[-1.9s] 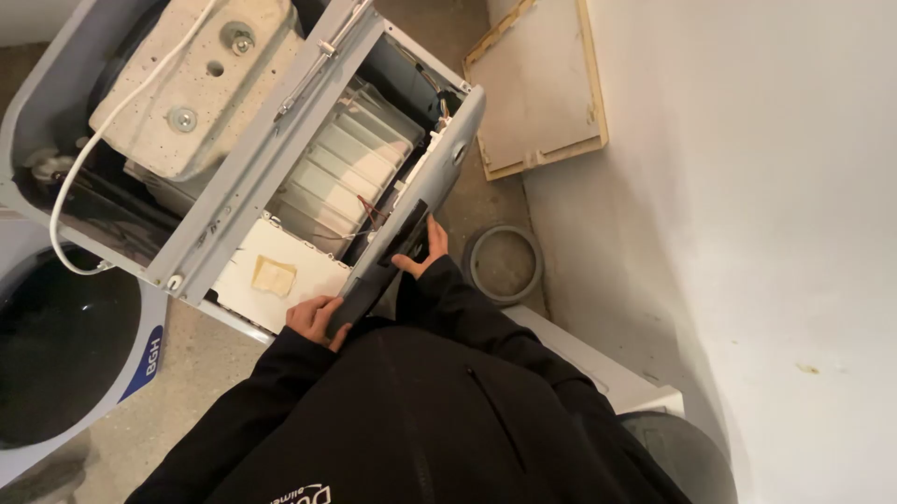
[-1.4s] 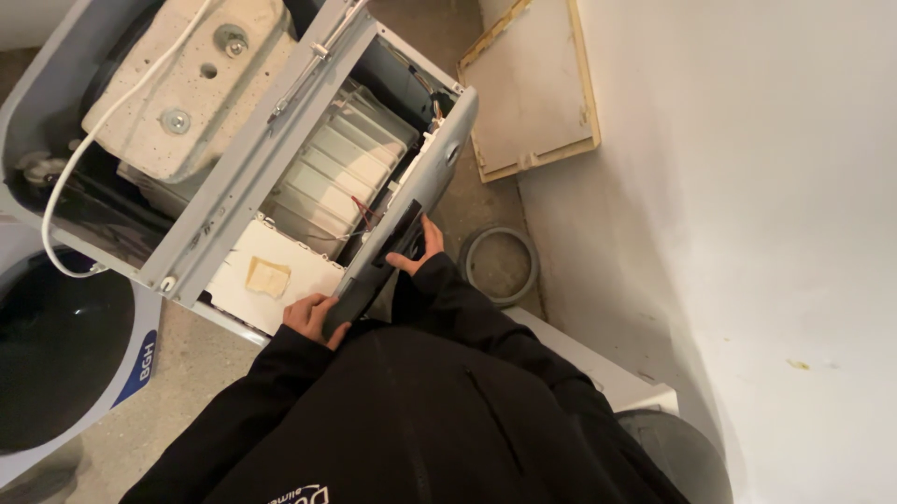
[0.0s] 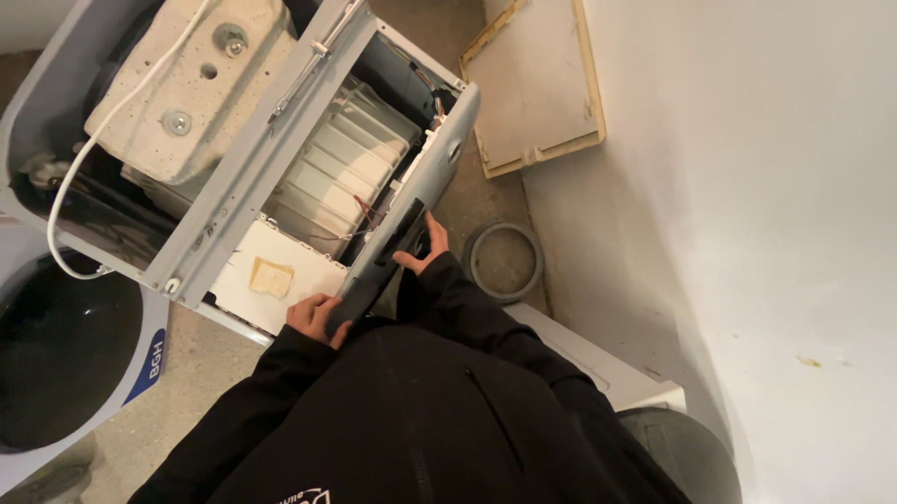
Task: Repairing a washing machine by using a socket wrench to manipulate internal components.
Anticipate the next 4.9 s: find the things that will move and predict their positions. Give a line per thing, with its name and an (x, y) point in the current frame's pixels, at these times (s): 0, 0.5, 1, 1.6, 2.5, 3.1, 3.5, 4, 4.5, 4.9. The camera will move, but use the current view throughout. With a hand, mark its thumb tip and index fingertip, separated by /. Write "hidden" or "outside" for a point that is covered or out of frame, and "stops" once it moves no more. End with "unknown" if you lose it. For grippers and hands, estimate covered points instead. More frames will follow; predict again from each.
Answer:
right hand: (396, 257)/(430, 212) (396, 256)/(430, 211) (389, 272)/(426, 218) (385, 274)/(421, 217) (380, 287)/(409, 230) (378, 297)/(403, 240) (375, 309)/(396, 246) (386, 288)/(403, 239) (382, 304)/(403, 247) (377, 310)/(397, 250)

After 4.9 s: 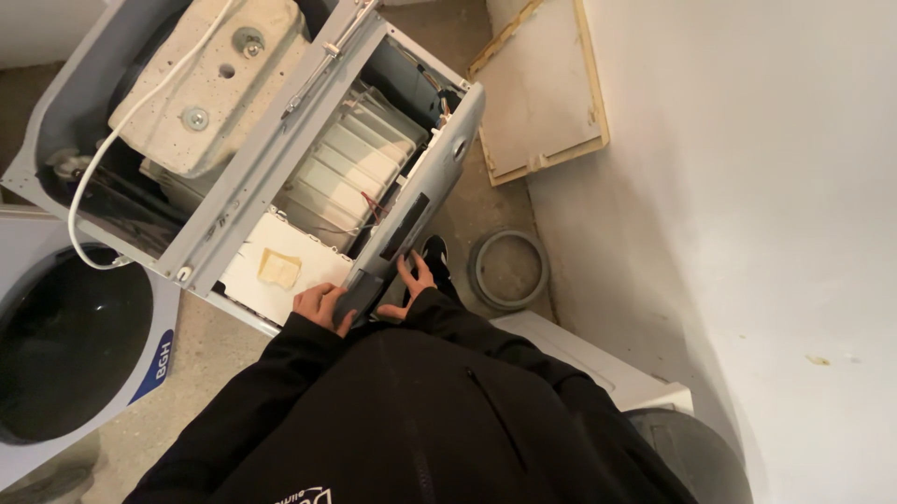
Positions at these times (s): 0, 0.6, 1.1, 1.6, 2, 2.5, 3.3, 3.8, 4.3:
right hand: (381, 313)/(400, 255) (379, 314)/(400, 255) (379, 313)/(400, 255) (377, 313)/(401, 253) (377, 314)/(402, 252) (377, 310)/(401, 250) (378, 311)/(400, 250) (380, 300)/(408, 242) (382, 293)/(411, 236)

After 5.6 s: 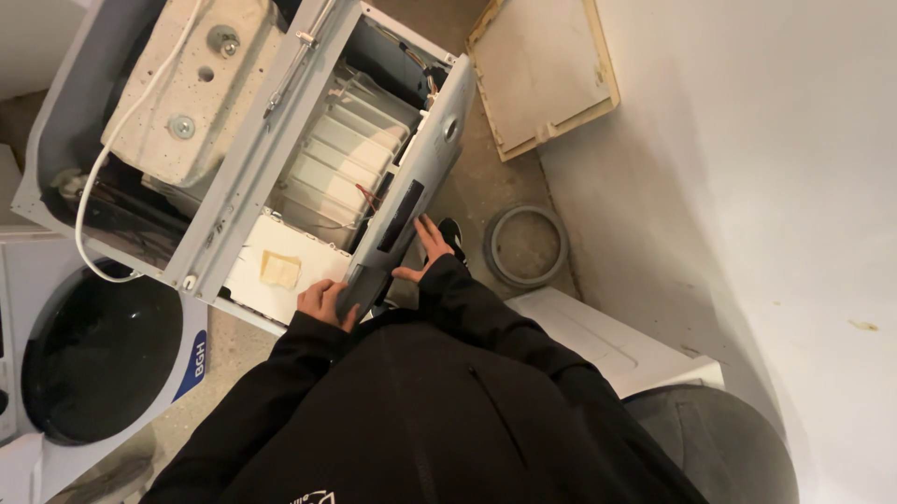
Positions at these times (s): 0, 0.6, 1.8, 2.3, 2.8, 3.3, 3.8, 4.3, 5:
left hand: (354, 308)/(342, 283) (355, 307)/(343, 283) (355, 307)/(343, 284) (355, 306)/(342, 283) (359, 301)/(346, 277) (375, 302)/(348, 287) (444, 288)/(425, 284) (427, 286)/(418, 294) (417, 302)/(385, 327)
right hand: (395, 276)/(418, 218) (395, 272)/(423, 214) (402, 254)/(432, 194) (401, 253)/(425, 192) (444, 233)/(455, 197) (551, 154)/(563, 156) (409, 44)/(402, 2) (383, 73)/(364, 35) (369, 111)/(350, 78)

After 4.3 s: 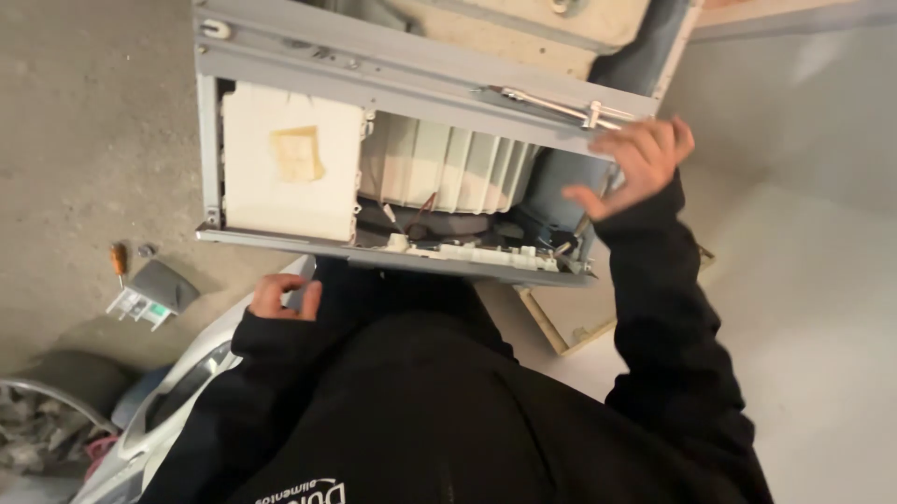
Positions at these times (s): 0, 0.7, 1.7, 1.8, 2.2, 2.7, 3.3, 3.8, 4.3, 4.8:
left hand: (319, 287)/(305, 283) (300, 255)/(250, 230) (318, 265)/(278, 234) (315, 266)/(277, 235) (320, 268)/(278, 236) (318, 267)/(282, 231) (334, 252)/(294, 217) stops
right hand: (550, 189)/(593, 148) (498, 201)/(533, 162) (496, 116)/(482, 113) (494, 119)/(480, 118) (487, 114)/(473, 112) (412, 122)/(412, 118) (403, 116)/(406, 111) (405, 112)/(406, 108) (395, 119)/(393, 110) (401, 111)/(401, 101)

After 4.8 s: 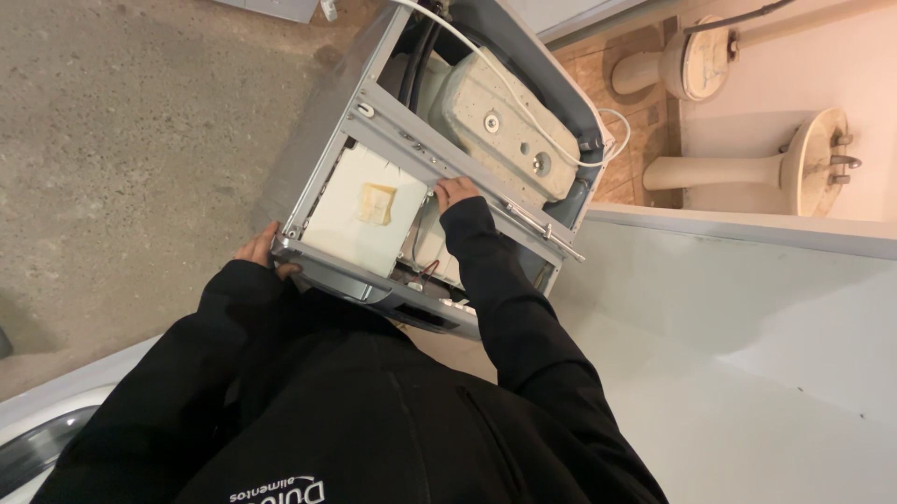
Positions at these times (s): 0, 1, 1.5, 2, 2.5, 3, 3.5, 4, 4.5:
chrome sliding T-handle socket wrench: (541, 228) (548, 228) (532, 238) (561, 218) (490, 170) (481, 161) (488, 158) (492, 167) (495, 179)
left hand: (298, 269)/(272, 221) (259, 275)/(254, 235) (246, 233)/(223, 205) (415, 204)/(423, 133) (420, 181)/(426, 176) (419, 156)/(427, 145) (423, 155)/(425, 148) (428, 165)/(431, 149) (445, 164)/(453, 145)
right hand: (437, 184)/(439, 179) (525, 228)/(541, 209) (535, 256)/(541, 235) (570, 211)/(567, 198) (498, 147)/(497, 137) (487, 148)/(492, 129) (494, 140)/(500, 126) (495, 175)/(492, 129) (497, 153)/(501, 161)

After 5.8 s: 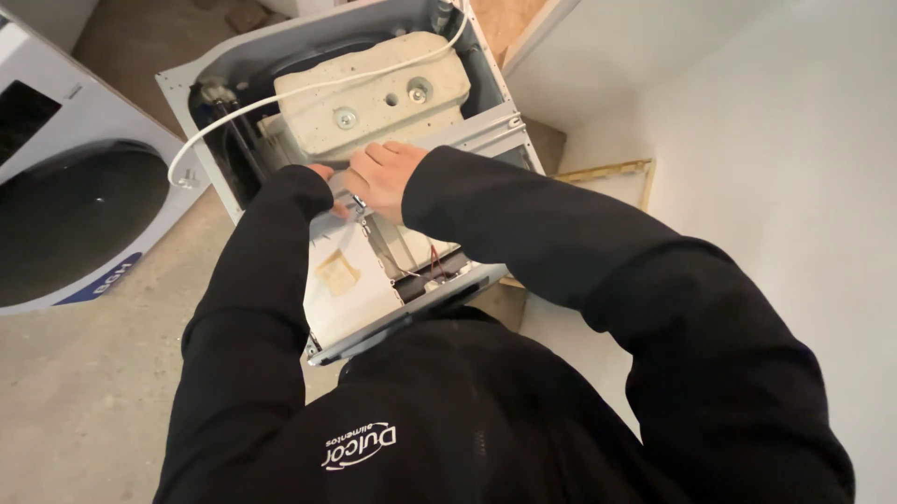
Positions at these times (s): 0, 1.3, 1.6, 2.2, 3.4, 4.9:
chrome sliding T-handle socket wrench: (357, 203) (425, 174) (388, 173) (379, 172) (392, 172) (388, 176)
left hand: (342, 218)/(331, 176) (371, 314)/(319, 295) (394, 329)/(332, 310) (391, 323)/(334, 311) (395, 320)/(336, 308) (393, 327)/(331, 317)
right hand: (374, 194)/(358, 177) (461, 164)/(464, 145) (418, 143)/(413, 133) (412, 144)/(407, 135) (413, 158)/(418, 140) (421, 148)/(413, 141)

